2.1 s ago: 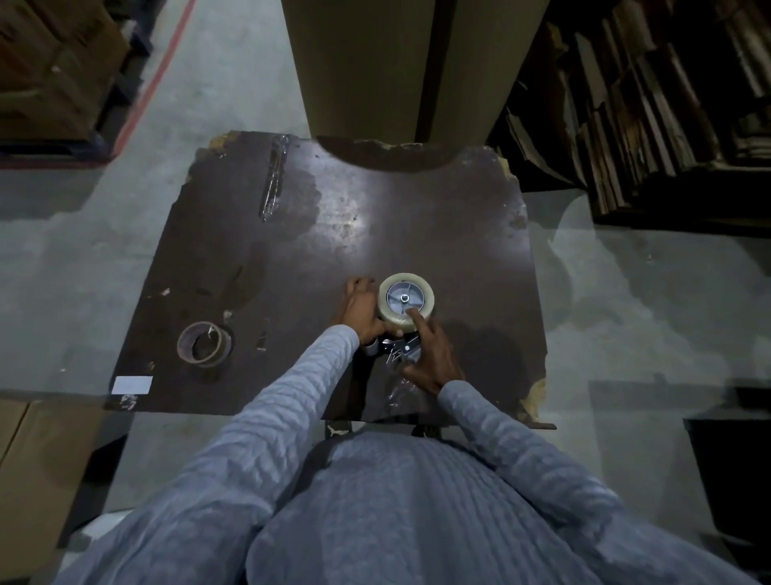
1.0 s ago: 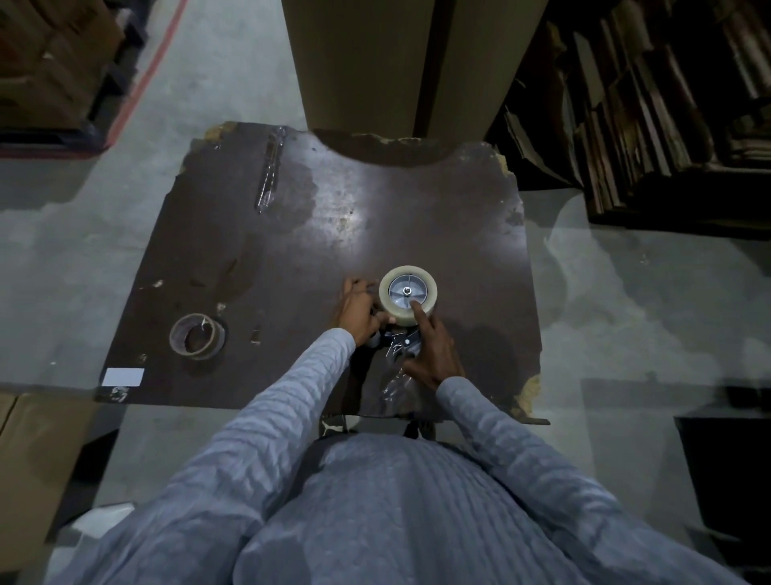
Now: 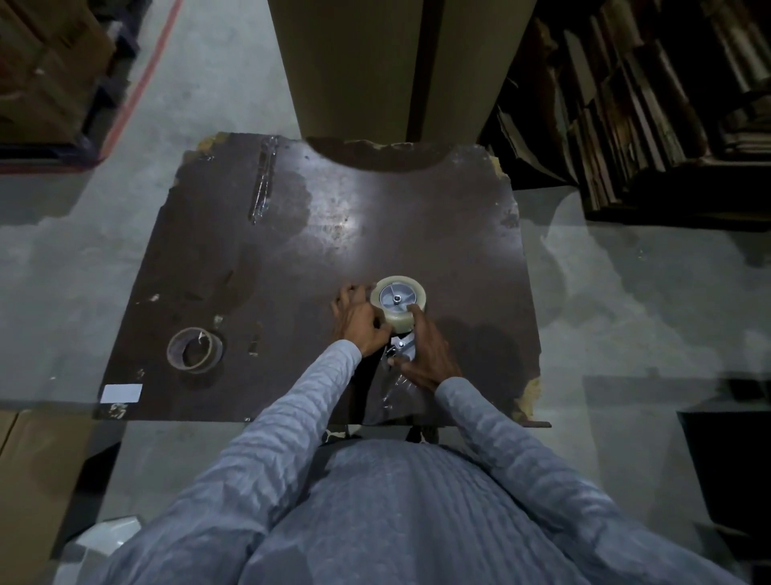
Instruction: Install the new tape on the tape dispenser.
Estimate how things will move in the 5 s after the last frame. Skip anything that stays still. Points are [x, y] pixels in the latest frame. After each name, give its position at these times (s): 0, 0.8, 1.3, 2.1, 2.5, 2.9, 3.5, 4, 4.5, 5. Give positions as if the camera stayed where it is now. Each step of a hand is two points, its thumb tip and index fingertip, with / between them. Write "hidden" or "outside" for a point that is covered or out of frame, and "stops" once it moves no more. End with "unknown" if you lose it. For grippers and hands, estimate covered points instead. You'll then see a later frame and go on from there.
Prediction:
tape dispenser with clear tape roll: [399, 321] [405, 300] [399, 305] [399, 305] [400, 306] [398, 308] [403, 308] [405, 303] [375, 256] [350, 237]
left hand: [382, 323]/[379, 310] [367, 314]/[360, 314] [361, 299]/[359, 293] [375, 274]/[370, 272] [379, 274]/[373, 271] [376, 276]/[369, 274] [388, 272]/[383, 268] [418, 323]/[415, 348] [386, 282]/[392, 283] [351, 293]/[334, 289]
right hand: [392, 361]/[408, 308] [400, 328]/[421, 296] [400, 322]/[417, 308] [404, 309]/[407, 331] [404, 310]/[416, 331] [402, 307]/[419, 322] [411, 304]/[417, 313] [411, 303]/[413, 304] [400, 270]/[395, 277] [416, 257]/[412, 259]

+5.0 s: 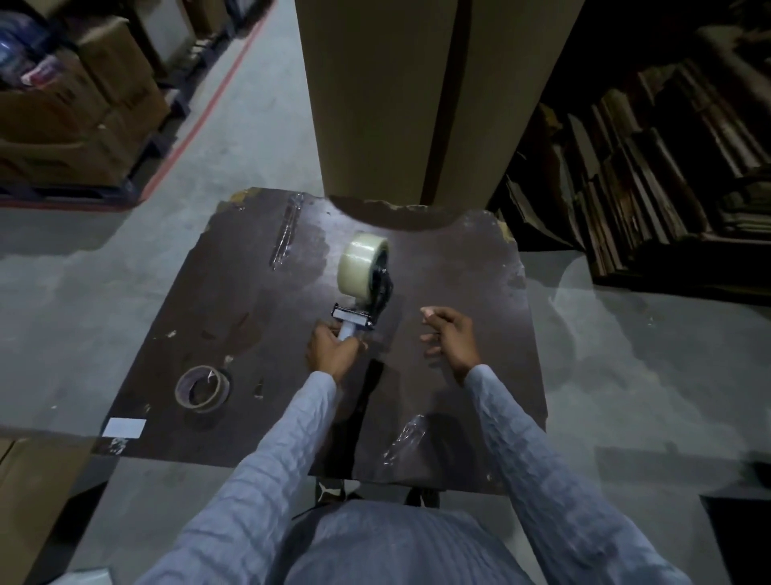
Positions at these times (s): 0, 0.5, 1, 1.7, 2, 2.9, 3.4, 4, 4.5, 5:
tape dispenser with clear tape roll: [364, 289] [366, 302] [382, 296] [396, 332] [370, 394] [400, 464] [357, 530] [379, 573] [340, 551] [329, 498]
left hand: [361, 343]/[344, 338] [378, 357]/[382, 347] [390, 367]/[393, 346] [364, 401]/[373, 389] [342, 448]/[341, 454] [376, 536]/[373, 518] outside outside outside [305, 559]/[291, 545]
right hand: [425, 312]/[421, 315] [413, 326]/[418, 315] [434, 354]/[432, 352] [443, 340]/[445, 353] [423, 388]/[429, 396] [447, 454]/[429, 434] [442, 469]/[430, 438] [422, 499]/[406, 459] [414, 499]/[404, 458] [389, 466]/[381, 455]

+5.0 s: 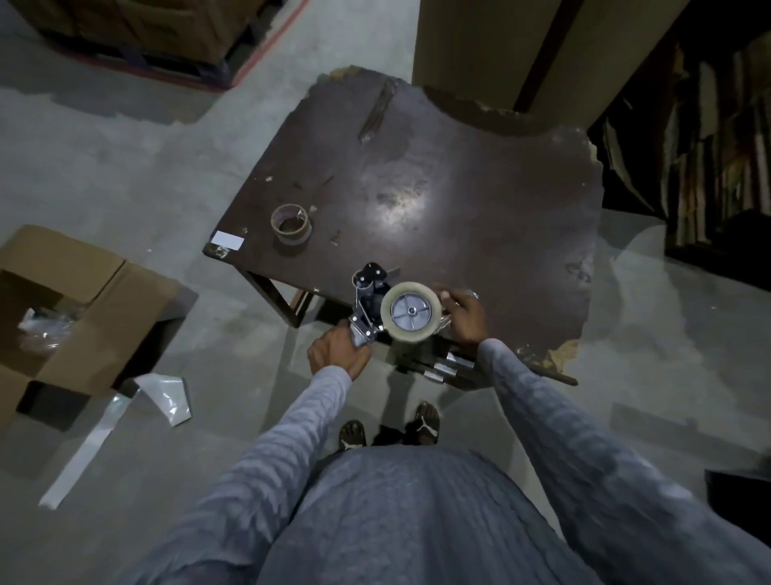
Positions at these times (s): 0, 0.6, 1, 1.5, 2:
tape dispenser with clear tape roll: [389, 311] [419, 228] [449, 192] [453, 182] [439, 174]
left hand: [364, 346]/[353, 338] [399, 270]/[385, 266] [433, 233]/[418, 225] [433, 219]/[425, 215] [426, 206]/[415, 205]
right hand: [443, 298]/[436, 294] [438, 272]/[466, 215] [466, 228]/[499, 181] [467, 203]/[490, 167] [449, 178]/[472, 158]

